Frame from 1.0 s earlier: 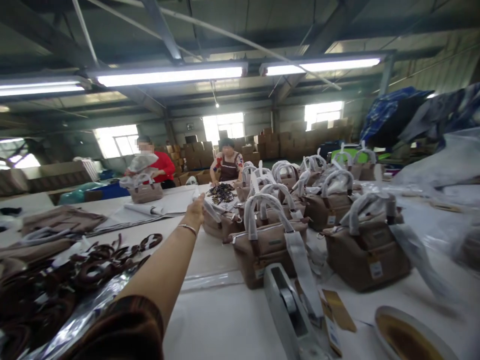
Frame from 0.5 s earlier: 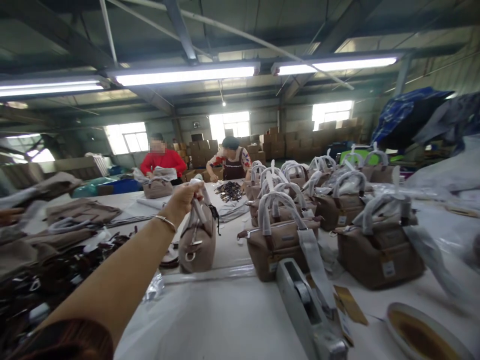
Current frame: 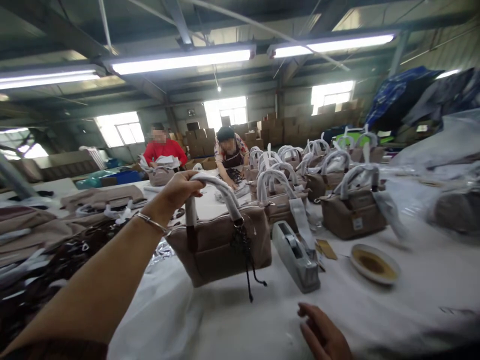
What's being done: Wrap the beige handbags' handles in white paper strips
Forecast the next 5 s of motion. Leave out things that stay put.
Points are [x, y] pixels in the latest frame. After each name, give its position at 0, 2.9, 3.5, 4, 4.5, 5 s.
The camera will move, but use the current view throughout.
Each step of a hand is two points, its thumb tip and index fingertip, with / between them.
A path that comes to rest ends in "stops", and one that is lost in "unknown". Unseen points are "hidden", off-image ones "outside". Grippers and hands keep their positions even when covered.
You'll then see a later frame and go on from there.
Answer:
beige handbag with charm: [221, 246] [233, 286] [233, 286] [233, 286] [229, 309] [214, 314]
brown hang tag: [326, 249] hidden hidden [288, 249] hidden hidden

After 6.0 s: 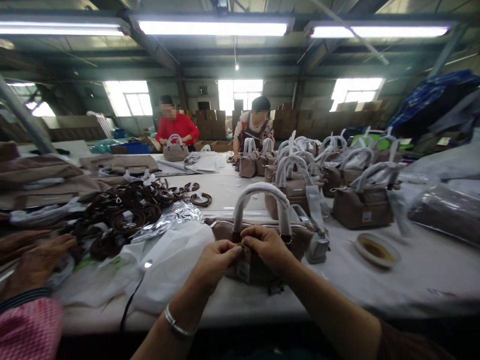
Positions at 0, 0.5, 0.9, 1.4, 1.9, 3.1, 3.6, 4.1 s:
left hand: [245, 249]/[242, 254] [240, 243]/[242, 248] [238, 241]/[240, 246] [235, 234]/[237, 246] [235, 231]/[242, 232] [209, 244]/[213, 243] [188, 248]/[197, 240] [198, 245]/[194, 242]
right hand: [244, 239]/[241, 237] [245, 240]/[243, 245] [243, 226]/[242, 234] [242, 229]/[244, 238] [242, 228]/[243, 235] [252, 249]/[250, 236] [242, 286]/[231, 284] [242, 291]/[232, 293]

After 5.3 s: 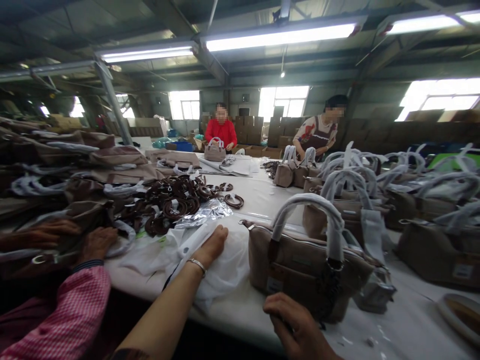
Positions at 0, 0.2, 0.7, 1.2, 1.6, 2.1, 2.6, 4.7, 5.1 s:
white serrated plastic tie: hidden [224, 230] [247, 224] [274, 234] [284, 306] [316, 269] [304, 277] [312, 233] [311, 199]
left hand: [224, 237]/[226, 238] [221, 225]/[224, 227] [237, 198]/[233, 196] [275, 213]/[269, 212] [291, 290]/[277, 254] [241, 250]/[240, 262] unknown
right hand: [275, 317]/[264, 318] [274, 315]/[262, 314] [287, 256]/[280, 241] [292, 252]/[292, 229] [284, 259]/[277, 258] [305, 264]/[297, 260] [301, 278]/[290, 281] [316, 248]/[320, 218] [334, 213]/[325, 216]

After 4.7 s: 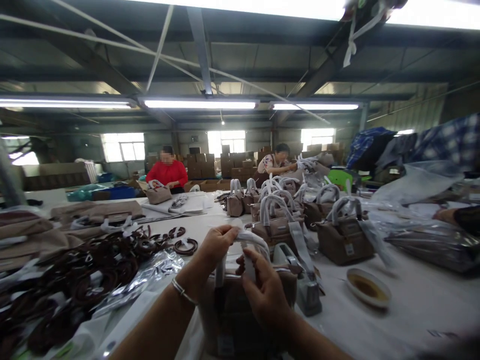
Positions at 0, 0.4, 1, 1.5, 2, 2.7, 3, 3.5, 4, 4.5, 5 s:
beige handbag with charm: [247, 315] [246, 313] [246, 312] [246, 314] [244, 316] [248, 311] [245, 308] [236, 299] stops
white serrated plastic tie: [248, 262] [241, 231] [243, 235] [245, 238] [244, 220] [256, 227] [241, 217] stops
left hand: [240, 228]/[238, 240] [242, 230]/[242, 241] [242, 234]/[246, 241] [241, 237]/[247, 241] [242, 236]/[243, 226] [254, 238]/[252, 237] [218, 270]/[211, 251] [253, 297]/[254, 284] [282, 295]/[278, 302] [284, 292]/[274, 292] [285, 294]/[282, 295]
right hand: [245, 277]/[243, 248] [245, 243]/[241, 247] [240, 232]/[238, 228] [240, 227]/[243, 231] [240, 203]/[241, 210] [250, 207]/[250, 212] [291, 250]/[288, 247] [289, 283]/[286, 285] [294, 285]/[288, 280] [295, 284]/[287, 278] [291, 294]/[284, 293]

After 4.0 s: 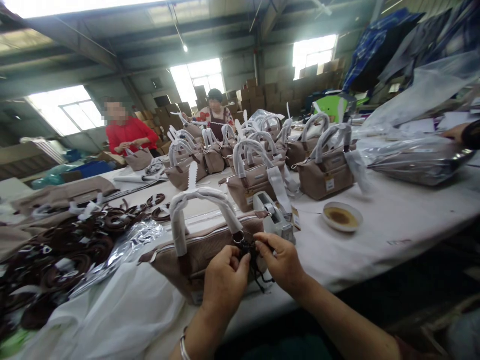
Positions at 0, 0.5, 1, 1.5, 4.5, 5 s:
left hand: [247, 255]/[243, 261] [248, 252]/[240, 252] [248, 256]/[247, 254] [248, 258]/[244, 260] unknown
right hand: [259, 243]/[254, 238] [261, 242]/[252, 238] [257, 252]/[250, 251] [250, 259]/[247, 267] outside unknown

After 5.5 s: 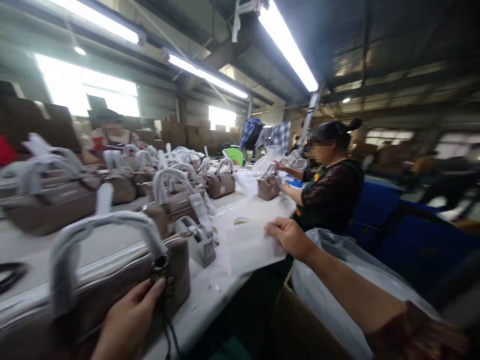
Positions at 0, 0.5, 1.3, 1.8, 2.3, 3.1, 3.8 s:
beige handbag with charm: [97, 300] [94, 318] [117, 292] [111, 302] [99, 317] [80, 323] [80, 323]
white wrapping paper sheet: [251, 247] [182, 327] [187, 333] [168, 307] [140, 295] [140, 346] [170, 323]
left hand: [166, 278]/[163, 278] [165, 276]/[164, 284] [168, 267]/[167, 278] [162, 279]/[165, 279] [145, 299]/[144, 284] [78, 336]/[89, 331] [160, 290]/[166, 300]
right hand: [266, 226]/[268, 233] [178, 272]/[178, 279] [182, 287]/[178, 295] [173, 264]/[164, 272] [158, 282]/[155, 279] [157, 284]/[155, 275] [162, 288]/[161, 285]

